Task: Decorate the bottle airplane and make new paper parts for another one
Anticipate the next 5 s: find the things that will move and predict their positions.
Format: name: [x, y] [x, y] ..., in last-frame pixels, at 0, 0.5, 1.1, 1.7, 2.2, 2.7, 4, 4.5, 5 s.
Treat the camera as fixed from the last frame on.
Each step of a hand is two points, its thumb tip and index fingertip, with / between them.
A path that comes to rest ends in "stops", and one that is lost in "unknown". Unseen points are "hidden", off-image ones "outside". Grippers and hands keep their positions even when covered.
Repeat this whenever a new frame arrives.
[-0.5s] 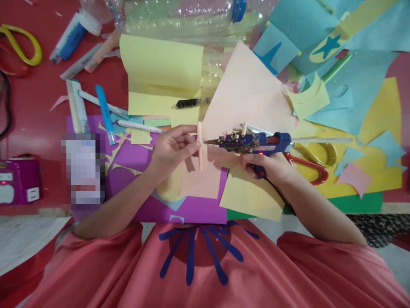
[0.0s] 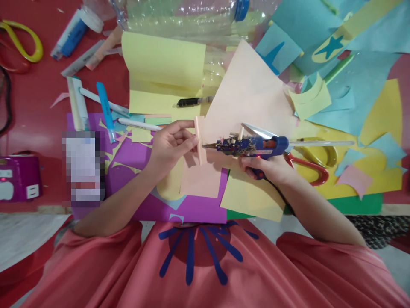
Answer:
blue hot glue gun: [255, 148] [250, 152] [261, 148] [263, 145] [266, 142] [266, 142] [319, 119] [352, 125] [352, 125]
thin rolled peach paper tube: [199, 141] [193, 135] [192, 132] [204, 149] [206, 150] [206, 150] [199, 142] [201, 144] [203, 145]
left hand: [202, 141]/[198, 129] [196, 135]/[193, 121] [195, 132]/[191, 119] [206, 151]/[206, 138] [207, 152]/[207, 140] [208, 152]/[206, 141] [201, 143]/[200, 130] [203, 144]/[201, 133] [204, 146]/[196, 138]
right hand: [235, 160]/[246, 171] [232, 164]/[246, 174] [241, 162]/[243, 170] [242, 157]/[247, 165] [243, 154]/[251, 164] [243, 153]/[253, 165] [317, 130]/[309, 130] [343, 119]/[349, 133] [243, 145]/[243, 145]

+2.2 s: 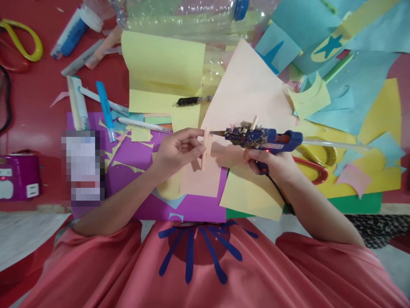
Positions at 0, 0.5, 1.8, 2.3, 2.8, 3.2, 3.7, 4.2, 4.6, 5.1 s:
blue hot glue gun: [265, 140] [265, 140] [319, 118] [352, 124] stops
thin rolled peach paper tube: [205, 149] [205, 149] [198, 141] [201, 143] [202, 144] [203, 143] [212, 141] [211, 144] stops
left hand: [206, 151]/[206, 139] [207, 151]/[206, 140] [201, 142]/[199, 129] [202, 143]/[200, 132] [203, 145]/[196, 137] [209, 146]/[193, 139] [212, 149]/[194, 146] [209, 151]/[203, 128] stops
right hand: [243, 153]/[250, 163] [243, 152]/[253, 164] [316, 129]/[309, 129] [342, 118]/[348, 133] [242, 144]/[242, 144] [204, 158]/[213, 156] [220, 147]/[219, 144] [216, 149]/[217, 147] [214, 149]/[215, 149] [214, 151]/[214, 149]

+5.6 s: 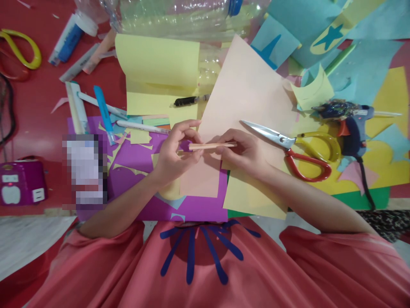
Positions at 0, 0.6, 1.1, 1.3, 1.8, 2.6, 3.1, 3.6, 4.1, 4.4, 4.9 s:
thin rolled peach paper tube: [212, 145] [212, 148] [213, 148] [214, 147] [214, 147] [211, 151] [215, 146] [209, 147] [209, 143] [209, 143] [210, 134]
left hand: [205, 152]/[201, 126] [205, 152]/[203, 128] [207, 152]/[200, 128] [208, 153]/[197, 123] [210, 154]/[198, 125] [211, 154]/[211, 153] [208, 150]/[204, 151] [209, 151]/[204, 150] [207, 147]/[202, 145] [207, 146]/[198, 146] [197, 138]/[185, 139]
right hand: [214, 149]/[214, 149] [213, 151]/[212, 149] [213, 150]/[213, 149] [214, 149]/[213, 148] [215, 150]/[214, 148] [212, 153]/[211, 152] [215, 151]/[208, 147] [215, 155]/[206, 147] [224, 145]/[214, 142] [224, 141]/[217, 143] [228, 132]/[226, 135]

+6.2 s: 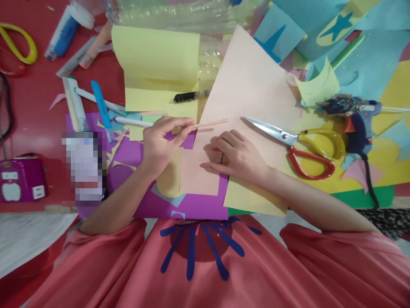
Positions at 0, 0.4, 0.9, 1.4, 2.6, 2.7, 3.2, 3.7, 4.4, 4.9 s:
thin rolled peach paper tube: [209, 124] [198, 137] hidden hidden hidden hidden hidden hidden hidden hidden
small peach paper square: [200, 172] [201, 171] [209, 155] [209, 156] [212, 161] [212, 162] [211, 167] [211, 166] stops
left hand: [190, 128]/[194, 124] [184, 123]/[190, 120] [199, 138]/[199, 125] [198, 137]/[201, 135] [210, 145]/[208, 136] [210, 146]/[208, 137] [210, 146]/[210, 140] [211, 150]/[210, 142] [211, 149]/[210, 143] [210, 146]/[212, 139]
right hand: [203, 164]/[212, 154] [213, 153]/[215, 156] [220, 140]/[219, 144] [221, 138]/[213, 137] [217, 141]/[209, 137] [215, 143]/[209, 138] [215, 143]/[210, 145] [216, 145]/[210, 146] [214, 145]/[211, 147] [214, 143]/[212, 143]

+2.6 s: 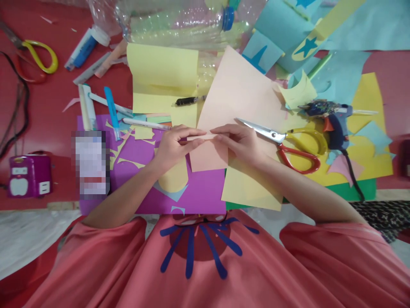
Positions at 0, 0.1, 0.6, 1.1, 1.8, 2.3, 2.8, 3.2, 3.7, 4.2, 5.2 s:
right hand: [214, 139]/[207, 135] [212, 140]/[207, 136] [213, 140]/[208, 142] [213, 142]/[208, 142] [211, 142]/[209, 143] [211, 140]/[209, 140] [213, 136]/[211, 137] [213, 136]/[212, 137] [210, 142]/[208, 142] [212, 138]/[210, 136] [211, 141]/[208, 142]

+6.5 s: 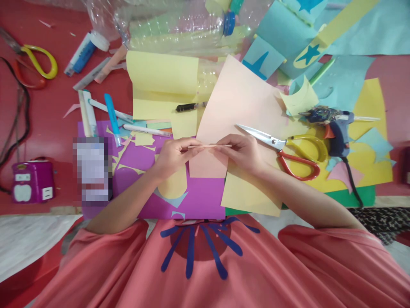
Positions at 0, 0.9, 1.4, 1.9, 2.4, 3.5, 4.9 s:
left hand: [207, 149]/[205, 150] [203, 143]/[206, 140] [203, 143]/[207, 141] [202, 145]/[206, 139] [202, 145]/[205, 138] [204, 146]/[209, 144] [205, 145]/[210, 143]
right hand: [213, 147]/[213, 153] [214, 145]/[212, 146] [216, 143]/[213, 147] [215, 142]/[212, 142] [215, 144]/[212, 142] [211, 147]/[211, 141] [212, 147]/[213, 148]

